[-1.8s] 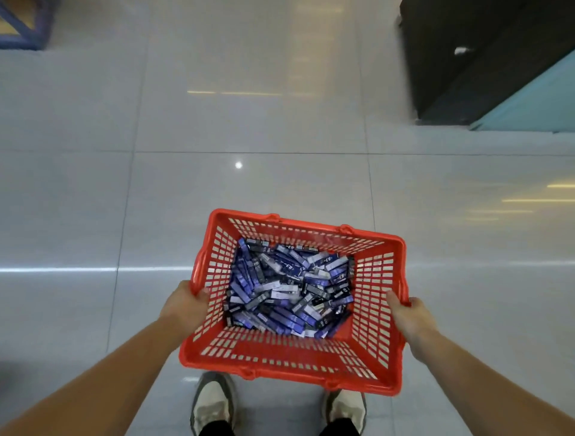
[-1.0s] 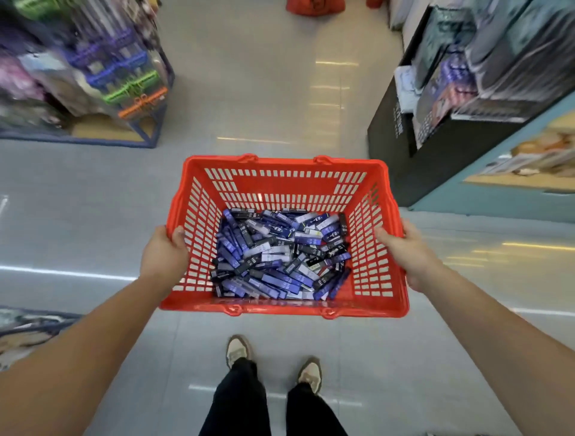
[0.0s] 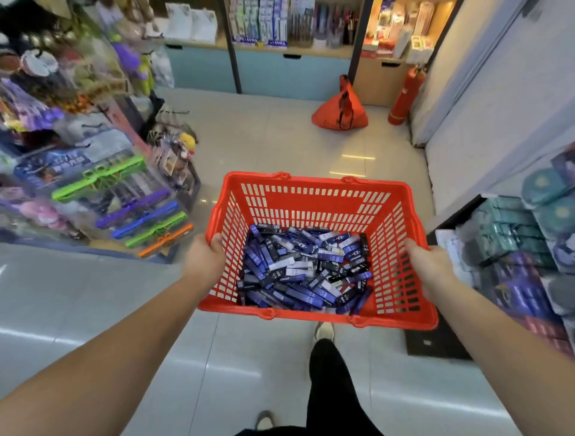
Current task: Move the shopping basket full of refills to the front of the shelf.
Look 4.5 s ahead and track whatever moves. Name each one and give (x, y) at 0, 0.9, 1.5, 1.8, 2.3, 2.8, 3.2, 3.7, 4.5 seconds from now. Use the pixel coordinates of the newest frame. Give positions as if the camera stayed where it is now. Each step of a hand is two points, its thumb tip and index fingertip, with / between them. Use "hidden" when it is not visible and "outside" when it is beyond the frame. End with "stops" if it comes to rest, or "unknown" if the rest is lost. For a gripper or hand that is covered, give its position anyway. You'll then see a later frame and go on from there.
red shopping basket: (316, 250) (280, 94) (252, 37) (223, 24) (182, 6) outside (147, 11) (152, 55) (180, 87)
left hand: (216, 233)/(212, 242) (216, 71)/(213, 85) (199, 19)/(196, 31) (171, 8)/(170, 21) outside outside outside (119, 35)/(116, 42) (154, 73)/(153, 78)
right hand: (404, 240)/(405, 250) (333, 67)/(337, 84) (290, 15)/(294, 21) (257, 2)/(260, 7) outside outside outside (174, 36)/(177, 41) (202, 74)/(204, 83)

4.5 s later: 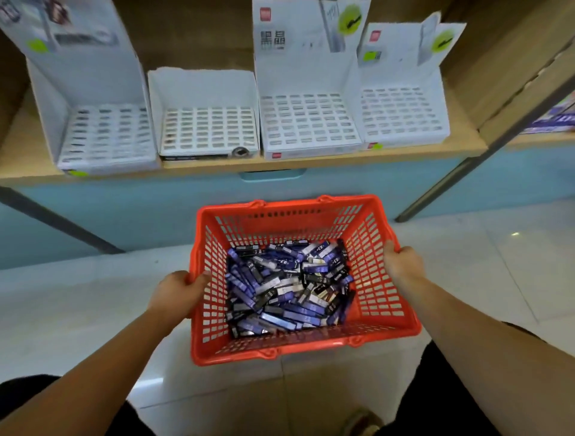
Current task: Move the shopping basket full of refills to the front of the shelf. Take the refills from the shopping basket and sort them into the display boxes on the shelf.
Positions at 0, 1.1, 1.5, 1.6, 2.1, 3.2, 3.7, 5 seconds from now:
bunch of blue and black refill cases: hidden hidden hidden hidden hidden (291, 241) (287, 239) (300, 208)
clear refill case with white cap: hidden hidden hidden hidden hidden (307, 243) (302, 238) (315, 202)
purple-blue HB refill case: hidden hidden hidden hidden hidden (325, 238) (328, 247) (336, 205)
left hand: (208, 271)/(202, 286) (291, 273)/(293, 239) (296, 279)/(288, 241) (294, 278)/(286, 240) (303, 273)/(291, 252) (302, 255)/(297, 250) (300, 254)/(297, 248) (322, 224)/(315, 214)
right hand: (390, 240)/(393, 258) (325, 247)/(328, 238) (309, 272)/(309, 235) (311, 282)/(307, 238) (314, 266)/(315, 250) (316, 237)/(314, 241) (310, 253)/(304, 250) (312, 200)/(324, 212)

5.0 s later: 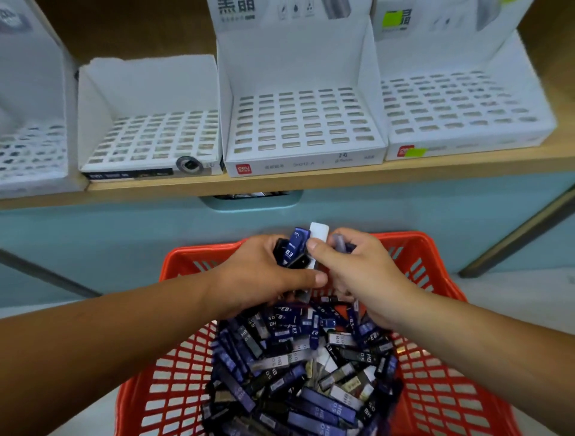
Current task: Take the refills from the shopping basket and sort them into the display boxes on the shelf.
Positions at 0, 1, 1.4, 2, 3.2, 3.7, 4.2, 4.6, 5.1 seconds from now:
bunch of blue and black refill cases: (292, 253) outside outside outside outside outside (31, 35) (73, 20) (211, 10)
clear refill case with white cap: (316, 243) (61, 77) outside outside outside outside (2, 90) stops
black HB refill case: hidden hidden hidden hidden hidden hidden (73, 14) (138, 18) outside
translucent grey HB refill case: (340, 244) (66, 9) outside outside hidden outside outside outside outside
purple-blue HB refill case: (350, 248) (84, 17) outside outside hidden outside outside outside outside
navy 0.3 refill case with rounded tip: (296, 245) outside outside outside outside outside (32, 10) (73, 8) outside
left hand: (325, 279)/(318, 262) outside outside outside outside outside (94, 38)/(82, 39) (118, 20)/(116, 33) (250, 2)/(248, 13)
right hand: (311, 240)/(330, 259) (20, 20)/(26, 19) outside outside outside outside outside/(106, 10) outside outside

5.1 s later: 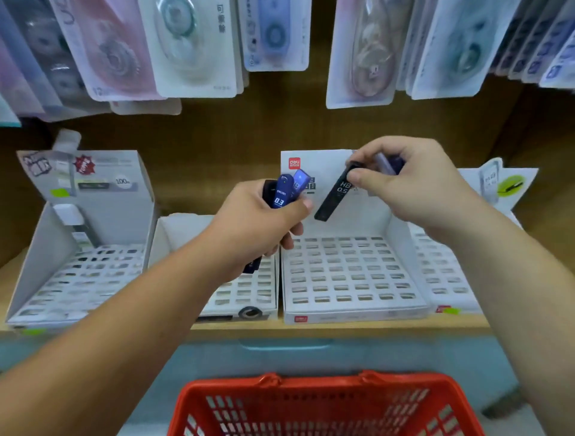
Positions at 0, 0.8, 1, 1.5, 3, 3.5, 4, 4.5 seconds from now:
bunch of blue and black refill cases: (279, 198) (317, 216) (318, 218) (320, 223) (333, 229) (324, 218) (336, 221) (366, 235)
black HB refill case: (338, 192) (373, 215) (372, 213) stops
purple-blue HB refill case: (299, 183) (332, 199) (334, 201) (339, 206) (348, 217) (381, 205) (376, 213) (419, 219)
translucent grey HB refill case: (385, 164) (405, 191) (401, 189) (397, 190) (398, 191) (425, 179) (422, 177) (454, 200)
purple-blue HB refill case: (396, 164) (414, 190) (410, 188) (406, 189) (409, 190) (436, 179) (434, 176) (464, 199)
navy 0.3 refill case with rounded tip: (282, 191) (320, 209) (321, 210) (325, 216) (335, 223) (330, 210) (348, 212) (390, 232)
left hand: (310, 197)/(306, 201) (349, 223)/(338, 227) (350, 225)/(340, 229) (353, 232)/(343, 235) (364, 235)/(352, 234) (351, 216)/(346, 219) (372, 225)/(363, 219) (399, 243)/(385, 245)
right hand: (348, 173)/(348, 166) (374, 201)/(377, 194) (371, 199)/(375, 194) (368, 200)/(371, 195) (364, 189)/(361, 189) (394, 187)/(392, 190) (388, 194)/(386, 185) (421, 209)/(424, 205)

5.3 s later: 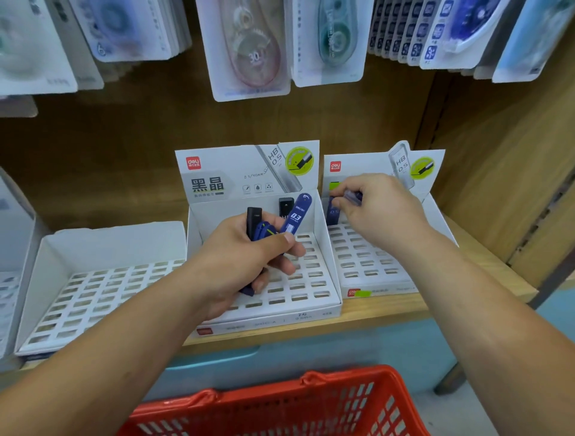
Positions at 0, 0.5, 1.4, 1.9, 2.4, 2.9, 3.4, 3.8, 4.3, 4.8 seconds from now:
bunch of blue and black refill cases: (264, 231) (265, 230) (288, 217) (314, 177) (304, 218) (304, 219) (321, 199) (347, 188) (322, 164) (293, 217)
translucent grey HB refill case: (352, 197) (355, 201) (341, 205) (357, 204) (359, 205) (353, 210) (355, 212) (355, 212) (355, 212) hidden
purple-blue HB refill case: (359, 194) (363, 199) (360, 223) (389, 179) (393, 198) (384, 199) (399, 186) (398, 189) (366, 186) (345, 212)
navy 0.3 refill case with rounded tip: (296, 215) (296, 214) (304, 205) (327, 171) (313, 210) (313, 211) (333, 189) (365, 179) (337, 155) (307, 213)
left hand: (290, 235)/(288, 230) (290, 234)/(287, 231) (325, 208)/(314, 225) (349, 182)/(336, 186) (346, 232)/(318, 231) (346, 234)/(321, 227) (346, 210)/(338, 206) (387, 189)/(373, 189) (360, 178)/(346, 171) (324, 218)/(309, 223)
right hand: (336, 195)/(330, 193) (332, 196)/(333, 198) (333, 155)/(323, 183) (346, 203)/(344, 191) (351, 207)/(358, 198) (348, 211)/(356, 204) (369, 178)/(368, 191) (403, 149)/(373, 166) (365, 191)/(360, 180) (343, 214)/(345, 209)

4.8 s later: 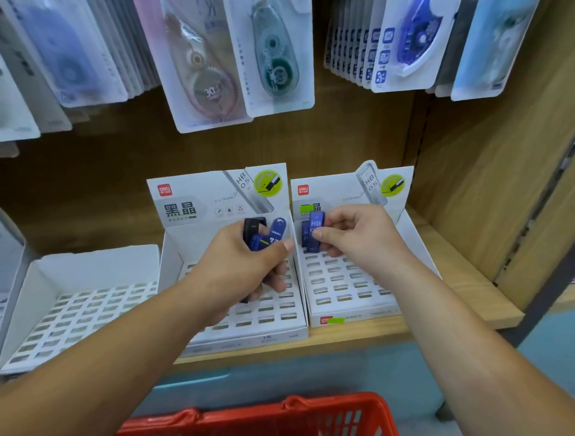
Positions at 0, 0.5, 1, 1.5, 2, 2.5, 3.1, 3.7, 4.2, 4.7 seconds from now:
bunch of blue and black refill cases: (261, 238) (251, 255) (262, 245) (268, 236) (184, 244) (110, 246) (97, 277) (98, 277) (104, 274) (100, 264)
navy 0.3 refill case with rounded tip: (275, 234) (276, 247) (292, 233) (312, 223) (254, 219) (156, 225) (138, 257) (145, 263) (144, 266) (126, 257)
left hand: (291, 238)/(278, 243) (282, 261)/(275, 258) (295, 245)/(293, 244) (304, 238)/(297, 236) (219, 234)/(220, 242) (131, 249)/(144, 238) (112, 279)/(130, 265) (112, 279)/(128, 269) (115, 272)/(133, 265) (132, 271)/(123, 274)
right hand: (316, 233)/(317, 228) (311, 243)/(316, 245) (301, 219)/(299, 215) (324, 200)/(325, 201) (266, 199)/(263, 197) (167, 202)/(161, 197) (140, 243)/(131, 235) (147, 250)/(139, 251) (143, 247)/(138, 249) (127, 227)/(118, 228)

